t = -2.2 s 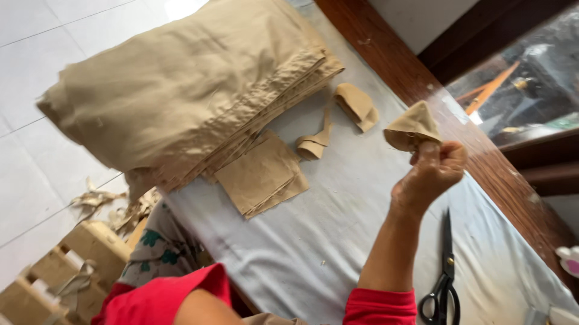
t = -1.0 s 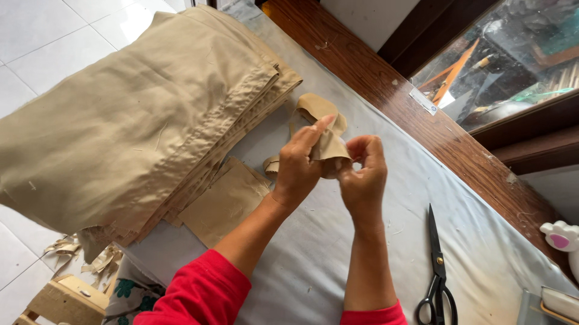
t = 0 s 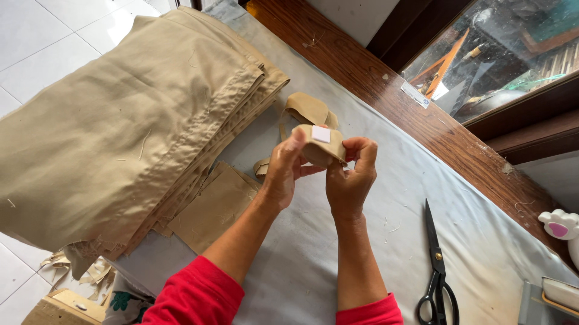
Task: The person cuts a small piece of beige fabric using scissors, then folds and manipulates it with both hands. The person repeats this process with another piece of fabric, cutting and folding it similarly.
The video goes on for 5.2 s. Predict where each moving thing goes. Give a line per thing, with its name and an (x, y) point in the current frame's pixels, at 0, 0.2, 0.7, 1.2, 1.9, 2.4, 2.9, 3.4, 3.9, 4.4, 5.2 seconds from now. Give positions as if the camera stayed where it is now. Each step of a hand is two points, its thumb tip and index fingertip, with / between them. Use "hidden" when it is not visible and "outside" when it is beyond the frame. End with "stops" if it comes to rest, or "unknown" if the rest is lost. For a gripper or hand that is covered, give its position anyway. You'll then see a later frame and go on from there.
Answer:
beige fabric flap with white velcro square: (321, 145) (326, 159) (322, 153) (314, 164) (315, 160) (319, 166) (323, 170) (334, 154) (329, 153) (324, 158) (305, 109)
beige fabric offcut strip: (262, 167) (262, 167) (262, 167) (262, 167) (262, 167) (262, 167) (262, 167) hidden hidden hidden (275, 144)
left hand: (298, 129)/(324, 125) (318, 141)/(325, 143) (313, 142)/(321, 143) (325, 147)/(322, 142) (322, 147)/(322, 141) (323, 149)/(325, 143) (326, 150)/(328, 146) (316, 143)/(315, 137) (315, 143)/(316, 137) (309, 139)/(315, 145) (287, 158)/(273, 148)
right hand: (340, 159)/(347, 146) (335, 156)/(343, 146) (350, 167)/(345, 136) (327, 155)/(327, 152) (322, 153)/(317, 144) (324, 154)/(324, 151) (337, 148)/(337, 147) (358, 141)/(359, 139) (341, 148)/(341, 142) (324, 153)/(328, 154) (328, 121)/(331, 118)

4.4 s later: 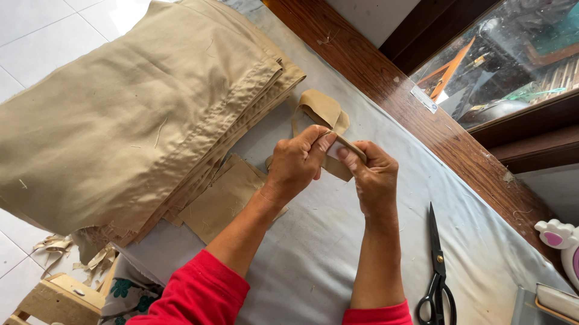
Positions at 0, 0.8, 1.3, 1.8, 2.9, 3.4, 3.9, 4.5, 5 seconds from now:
beige fabric flap with white velcro square: (339, 155) (320, 105) (316, 109) (317, 127) (322, 108) stops
beige fabric piece with white lining and red marks: (223, 199) (223, 199) (223, 199) (223, 199) (223, 199) (223, 199) (240, 223) (253, 227) (261, 244)
black tailor scissors: (439, 263) (439, 263) (439, 263) (439, 263) (439, 263) (439, 263) (439, 263) (439, 260) (423, 288)
beige fabric offcut strip: hidden (296, 140) hidden hidden hidden outside hidden hidden hidden
left hand: (329, 136)/(334, 142) (299, 153)/(286, 142) (312, 133)/(309, 110) (310, 126)/(310, 104) (293, 139)/(293, 134) (231, 214)/(222, 187) (266, 250)/(237, 200) (266, 235)/(277, 240) (273, 253)/(285, 240)
right hand: (341, 150)/(344, 151) (343, 119)/(346, 116) (338, 103)/(340, 105) (336, 114)/(337, 108) (293, 165)/(289, 160) (282, 204)/(281, 200) (259, 224)/(259, 225) (432, 292)/(444, 287) outside/(416, 317)

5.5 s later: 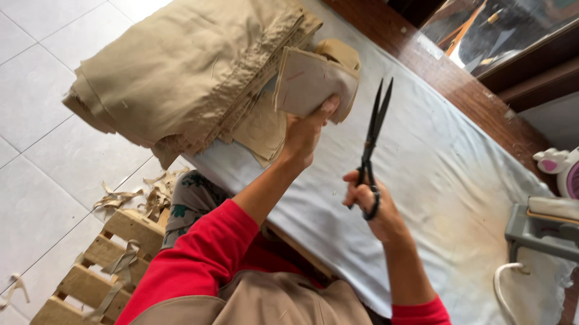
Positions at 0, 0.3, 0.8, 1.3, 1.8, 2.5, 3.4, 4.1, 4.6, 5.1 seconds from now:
beige fabric piece with white lining and red marks: (316, 85) (333, 56) (322, 56) (323, 67) (322, 71) (323, 68) (316, 59) (327, 63) stops
black tailor scissors: (368, 149) (356, 134) (347, 136) (347, 135) (349, 136) (347, 139) (345, 140) (351, 138) (349, 139) (345, 139)
left hand: (341, 98)/(325, 87) (353, 59)/(340, 54) (335, 64)/(330, 56) (343, 78)/(337, 68) (343, 81)/(339, 78) (343, 78)/(343, 71) (331, 65)/(330, 59) (339, 70)/(341, 65) (337, 69)/(338, 63) (332, 71)/(336, 67)
right hand: (361, 186)/(347, 177) (346, 168)/(332, 164) (343, 169)/(332, 172) (346, 166)/(333, 175) (345, 168)/(334, 176) (337, 167)/(337, 182) (335, 169)/(337, 181) (341, 165)/(342, 179) (337, 166)/(342, 185) (339, 169)/(335, 179)

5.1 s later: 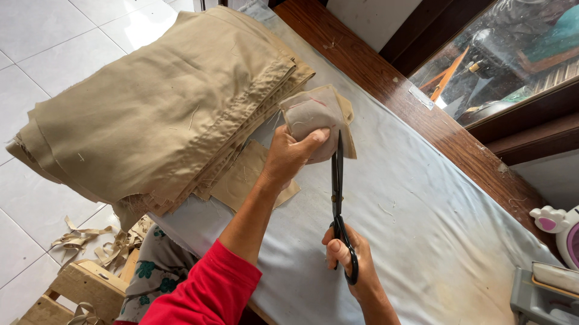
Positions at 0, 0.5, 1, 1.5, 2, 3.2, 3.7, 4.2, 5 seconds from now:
beige fabric piece with white lining and red marks: (315, 123) (315, 129) (325, 132) (336, 143) (320, 133) (317, 136) (324, 132) (347, 129) (342, 129)
black tailor scissors: (337, 201) (339, 203) (345, 201) (356, 198) (345, 201) (335, 194) (341, 187) (354, 183) (350, 184)
left hand: (324, 131)/(328, 126) (325, 135)/(331, 133) (338, 139)/(341, 132) (349, 144)/(351, 140) (332, 143)/(336, 139) (324, 144)/(332, 139) (334, 140)/(339, 132) (352, 138)/(358, 136) (349, 138)/(354, 130)
right hand: (330, 240)/(325, 246) (333, 239)/(328, 250) (340, 239)/(329, 245) (345, 231)/(339, 245) (345, 239)/(336, 246) (333, 235)/(326, 240) (343, 222)/(329, 230) (354, 218)/(339, 227) (340, 215)/(335, 230)

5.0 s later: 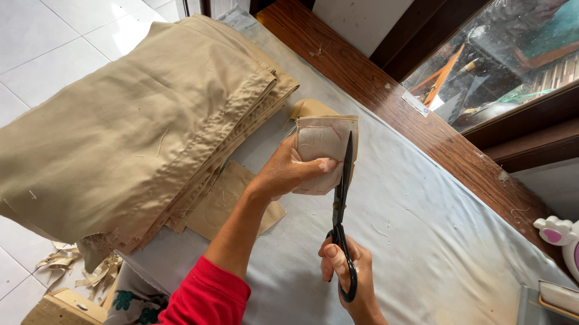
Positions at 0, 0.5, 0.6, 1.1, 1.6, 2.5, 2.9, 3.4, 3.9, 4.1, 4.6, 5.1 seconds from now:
beige fabric piece with white lining and red marks: (325, 152) (329, 158) (329, 158) (331, 158) (329, 159) (323, 150) (312, 159) (312, 167) (307, 164) (304, 163) (306, 162) (355, 201)
black tailor scissors: (338, 209) (340, 210) (340, 210) (341, 209) (341, 211) (341, 208) (340, 208) (340, 207) (339, 209) (338, 209) (343, 210) (397, 196)
left hand: (333, 162)/(339, 153) (333, 168)/(341, 158) (333, 169)/(341, 160) (332, 170)/(340, 158) (335, 169)/(342, 155) (321, 140)/(330, 137) (314, 151)/(316, 157) (318, 160)/(327, 161) (314, 158)/(320, 161) (311, 158)/(319, 158) (316, 154)/(322, 157) (369, 200)/(373, 191)
right hand: (327, 245)/(323, 259) (337, 252)/(321, 252) (337, 253)/(322, 252) (335, 249)/(323, 253) (329, 246)/(324, 260) (324, 246)/(327, 261) (335, 252)/(326, 254) (336, 249)/(328, 255) (329, 248)/(334, 262) (327, 248)/(334, 263) (332, 243)/(334, 263) (371, 223)/(369, 236)

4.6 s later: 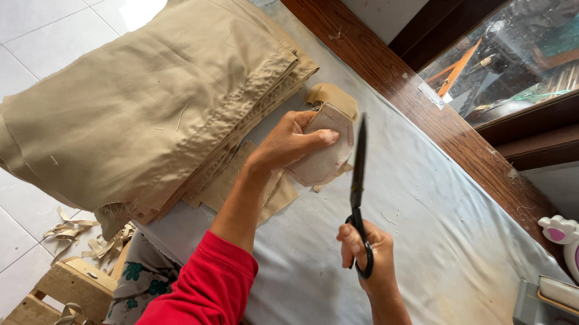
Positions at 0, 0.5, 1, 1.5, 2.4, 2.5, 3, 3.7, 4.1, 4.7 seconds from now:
beige fabric piece with white lining and red marks: (324, 144) (368, 186) (372, 183) (371, 160) (327, 125) (329, 125) (327, 125) (321, 123) stops
black tailor scissors: (356, 194) (410, 184) (429, 186) (412, 182) (355, 188) (356, 188) (353, 188) stops
left hand: (336, 136)/(340, 140) (384, 186)/(387, 177) (375, 199)/(375, 195) (376, 175)/(382, 167) (344, 120)/(340, 112) (345, 121)/(340, 112) (342, 120)/(338, 112) (337, 117)/(335, 108) (334, 116)/(333, 102) (334, 117)/(331, 108)
right hand: (344, 226)/(344, 246) (383, 208)/(380, 221) (396, 210)/(391, 208) (389, 213)/(377, 209) (350, 224)/(343, 231) (350, 224)/(344, 232) (352, 223)/(342, 233) (343, 225)/(346, 242) stops

